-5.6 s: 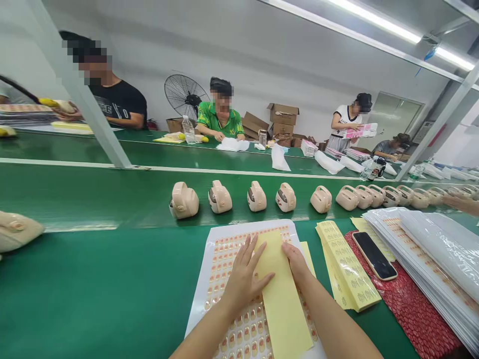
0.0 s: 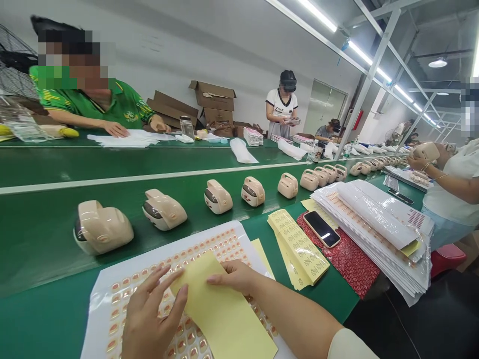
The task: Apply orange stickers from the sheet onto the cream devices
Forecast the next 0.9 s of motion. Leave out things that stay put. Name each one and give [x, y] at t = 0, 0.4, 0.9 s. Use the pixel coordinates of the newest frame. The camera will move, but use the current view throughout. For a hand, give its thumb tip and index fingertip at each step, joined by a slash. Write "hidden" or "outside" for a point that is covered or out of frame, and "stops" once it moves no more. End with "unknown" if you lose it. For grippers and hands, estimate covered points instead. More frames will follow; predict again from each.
left hand: [182, 291]/[183, 273] [194, 293]/[193, 277] [199, 294]/[198, 277]

